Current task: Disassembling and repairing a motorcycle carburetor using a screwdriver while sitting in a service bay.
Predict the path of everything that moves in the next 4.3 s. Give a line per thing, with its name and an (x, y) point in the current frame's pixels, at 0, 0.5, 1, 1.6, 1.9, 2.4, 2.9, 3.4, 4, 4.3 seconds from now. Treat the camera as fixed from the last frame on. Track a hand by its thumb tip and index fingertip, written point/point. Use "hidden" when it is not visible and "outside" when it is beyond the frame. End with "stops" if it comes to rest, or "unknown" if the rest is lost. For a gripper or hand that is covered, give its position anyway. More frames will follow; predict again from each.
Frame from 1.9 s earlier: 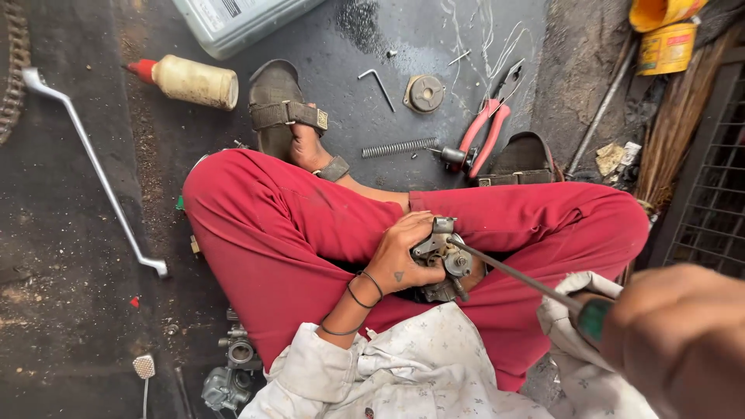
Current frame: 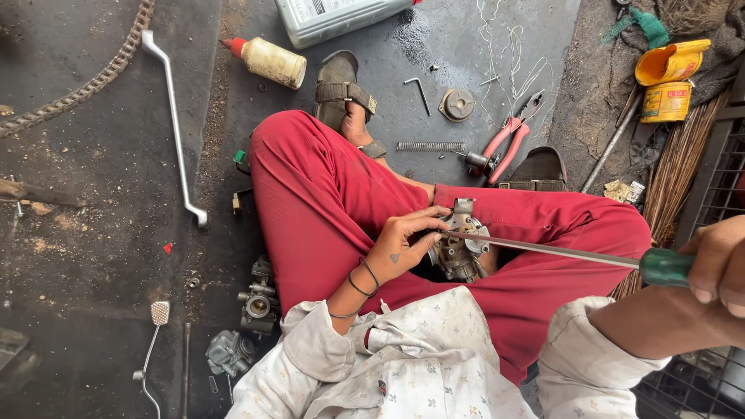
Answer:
metal carburetor body: (459, 242) (462, 243) (460, 241) (457, 225) (455, 218) (448, 211) (454, 215) stops
green-handled screwdriver: (605, 258) (589, 263) (580, 250) (595, 263) (550, 192) (522, 142) (505, 145) (518, 146) (526, 162) (515, 171)
left hand: (437, 236)/(448, 225) (439, 238)/(449, 225) (439, 231)/(447, 220) (436, 214)/(438, 205) (440, 202)/(435, 192) (435, 195)/(432, 184) (438, 195)/(439, 182) (436, 194)/(445, 182) (437, 195)/(435, 186) (438, 200)/(435, 191)
right hand: (706, 299)/(703, 306) outside/(725, 265) outside (648, 264)/(706, 191) (561, 195)/(571, 137) (494, 163)/(512, 156) (483, 172)/(492, 151) (493, 177)/(500, 162) (500, 196)/(492, 176) (488, 187)/(495, 181)

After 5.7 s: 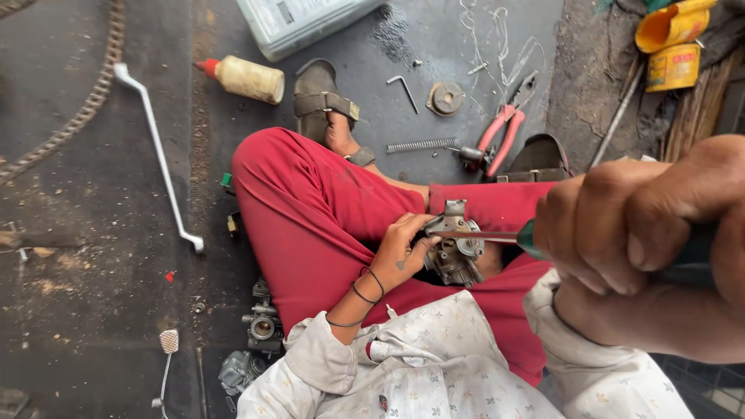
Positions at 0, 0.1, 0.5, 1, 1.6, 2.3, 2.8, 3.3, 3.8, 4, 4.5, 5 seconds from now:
metal carburetor body: (454, 246) (452, 243) (452, 240) (442, 241) (438, 236) (461, 226) (489, 216) (490, 234) (500, 235) (507, 246) (508, 254) (493, 251)
green-handled screwdriver: (524, 237) (509, 244) hidden (585, 359) outside (533, 359) (527, 355) stops
black rubber diaphragm slide: (474, 155) (474, 155) (474, 155) (474, 155) (474, 155) (474, 155) (474, 155) (461, 140) (548, 201) (545, 233) (534, 248) (520, 242)
left hand: (437, 237)/(436, 219) (436, 236)/(434, 219) (435, 223)/(434, 208) (424, 231)/(427, 215) (422, 223)/(432, 206) (439, 250)/(452, 240) (480, 255)/(482, 225) (470, 262)/(484, 239) (484, 210)/(482, 190) (526, 225)/(518, 213) (522, 241)/(513, 239) (507, 230)/(499, 226)
right hand: (669, 221)/(642, 238) (681, 217)/(639, 237) (735, 244)/(635, 241) (683, 340)/(607, 338) (636, 329)/(581, 335) (645, 379)/(624, 381) (608, 294)/(614, 289) (477, 144)/(465, 127) (566, 188)/(564, 177) (561, 226)/(555, 215) (542, 233)/(531, 224) (528, 227)/(523, 215)

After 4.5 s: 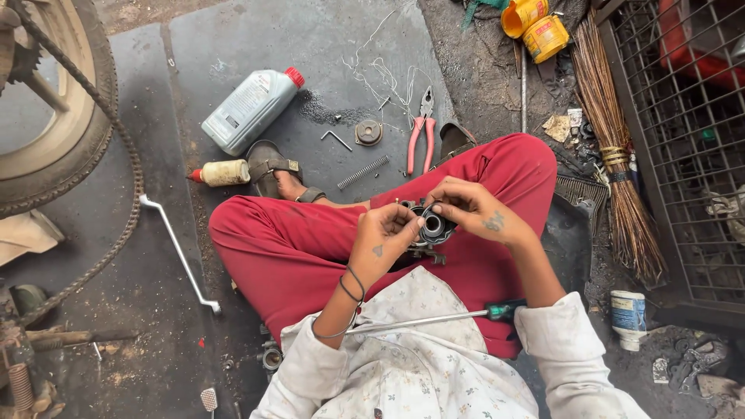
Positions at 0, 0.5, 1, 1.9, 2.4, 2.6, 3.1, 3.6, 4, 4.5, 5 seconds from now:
black rubber diaphragm slide: (432, 223) (429, 224) (429, 222) (426, 221) (430, 221) (431, 222) (428, 225) (423, 221) (416, 217) (426, 216) (422, 216)
left hand: (421, 222)/(420, 224) (418, 220)/(414, 219) (420, 218)/(416, 219) (417, 220)/(415, 223) (417, 221)/(414, 224) (418, 209)/(414, 210) (418, 219)/(411, 220) (419, 214)/(408, 212) (415, 214)/(399, 218) (427, 198)/(414, 193) (421, 215)/(408, 220)
right hand: (435, 210)/(428, 207) (431, 211)/(427, 203) (438, 212)/(436, 201) (445, 219)/(443, 211) (446, 219)/(445, 218) (446, 230)/(445, 230) (435, 231)/(439, 234) (428, 223)/(434, 231) (423, 211)/(432, 210) (421, 224)/(431, 232) (428, 210)/(437, 211)

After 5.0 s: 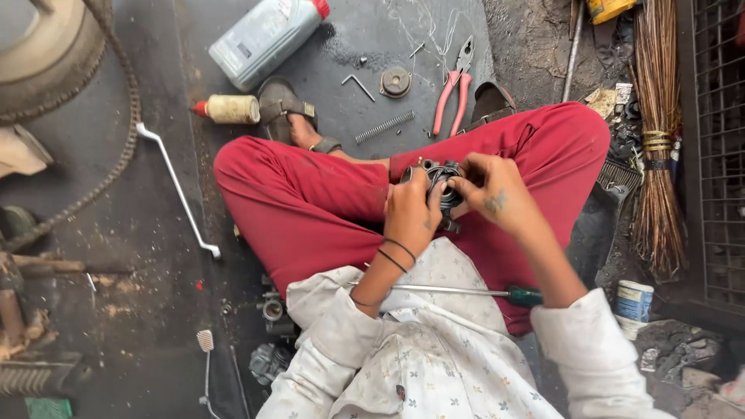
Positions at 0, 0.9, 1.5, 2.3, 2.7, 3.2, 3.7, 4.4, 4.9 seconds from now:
metal carburetor body: (440, 198) (429, 201) (402, 246) (372, 340) (387, 341) (377, 339) (379, 321) (384, 325) (385, 321)
black rubber diaphragm slide: (445, 186) (440, 202) (485, 253) (455, 335) (465, 345) (436, 339) (511, 332) (448, 348) (451, 328)
left hand: (443, 184)/(427, 188) (427, 221)/(426, 171) (400, 265)/(392, 224) (376, 375)/(361, 332) (378, 354)/(380, 355) (385, 368)/(363, 310) (366, 341)/(360, 289) (366, 348)/(380, 279) (367, 347)/(381, 279)
right hand: (452, 180)/(462, 182) (450, 218)/(450, 187) (476, 274)/(481, 232) (467, 359)/(458, 311) (469, 332)/(459, 354) (452, 348)/(450, 304) (524, 364)/(520, 312) (474, 344)/(466, 329) (450, 359)/(463, 324)

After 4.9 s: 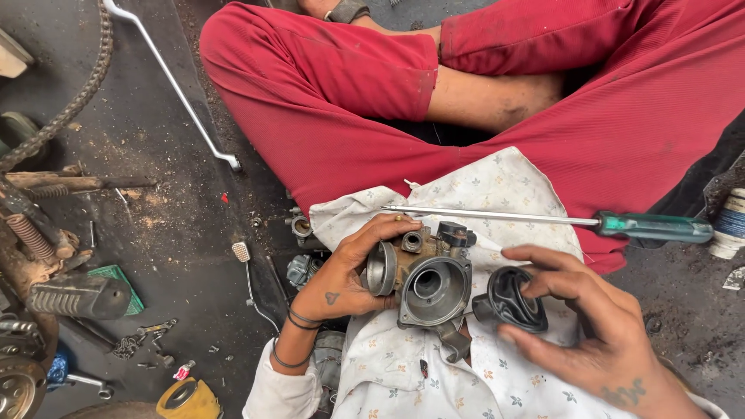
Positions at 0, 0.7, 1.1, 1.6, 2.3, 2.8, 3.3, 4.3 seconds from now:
metal carburetor body: (424, 280) (427, 283) (418, 290) (412, 297) (409, 295) (409, 293) (420, 268) (403, 197)
black rubber diaphragm slide: (512, 299) (492, 274) (482, 271) (487, 270) (468, 269) (471, 267) (466, 274) (412, 197)
left hand: (402, 308)/(419, 229) (428, 314)/(416, 235) (435, 315)/(397, 245) (434, 320)/(389, 255) (430, 313)/(382, 251) (432, 314)/(386, 249) (437, 299)/(380, 219) (407, 222)/(373, 144)
right hand: (508, 339)/(529, 295) (495, 302)/(503, 264) (487, 299)/(492, 268) (498, 280)/(489, 274) (493, 283)/(474, 263) (489, 277)/(476, 261) (497, 323)/(492, 268) (493, 231)/(479, 194)

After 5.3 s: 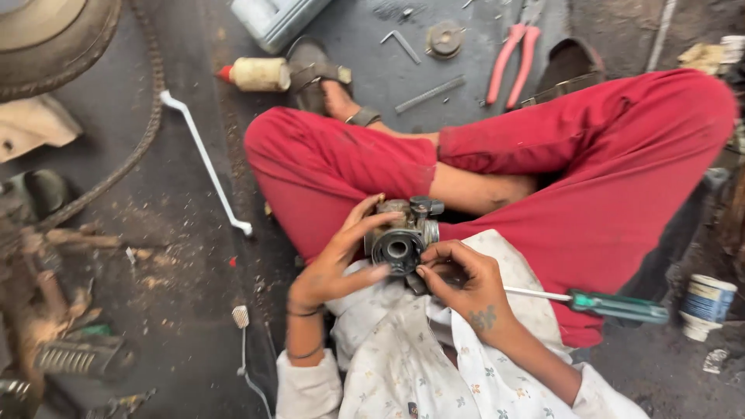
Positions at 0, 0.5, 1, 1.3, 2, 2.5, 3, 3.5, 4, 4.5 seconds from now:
metal carburetor body: (403, 239) (395, 230) (395, 227) (398, 229) (375, 233) (372, 233) (378, 237) (383, 250) (387, 252) (401, 235)
black rubber diaphragm slide: (398, 249) (390, 233) (390, 230) (392, 233) (367, 236) (366, 234) (368, 236) (381, 248) (378, 253) hidden
long metal coil spring: (430, 93) (430, 93) (430, 93) (430, 93) (407, 85) (401, 92) (424, 278) (341, 314) (367, 292) (390, 268)
left hand: (390, 275)/(397, 217) (373, 203)/(395, 204) (375, 202)/(394, 201) (375, 205)/(393, 205) (315, 207)/(376, 210) (345, 228)/(371, 210) (342, 221)/(369, 207) (360, 227)/(381, 216) (390, 274)/(387, 228) (416, 257)/(408, 238)
right hand: (423, 272)/(425, 259) (414, 253)/(421, 238) (417, 245)/(419, 243) (420, 243)/(418, 233) (455, 93)/(445, 70) (438, 99)/(434, 83) (481, 221)/(476, 194) (419, 262)/(409, 237) (410, 270)/(395, 243) (425, 252)/(407, 224)

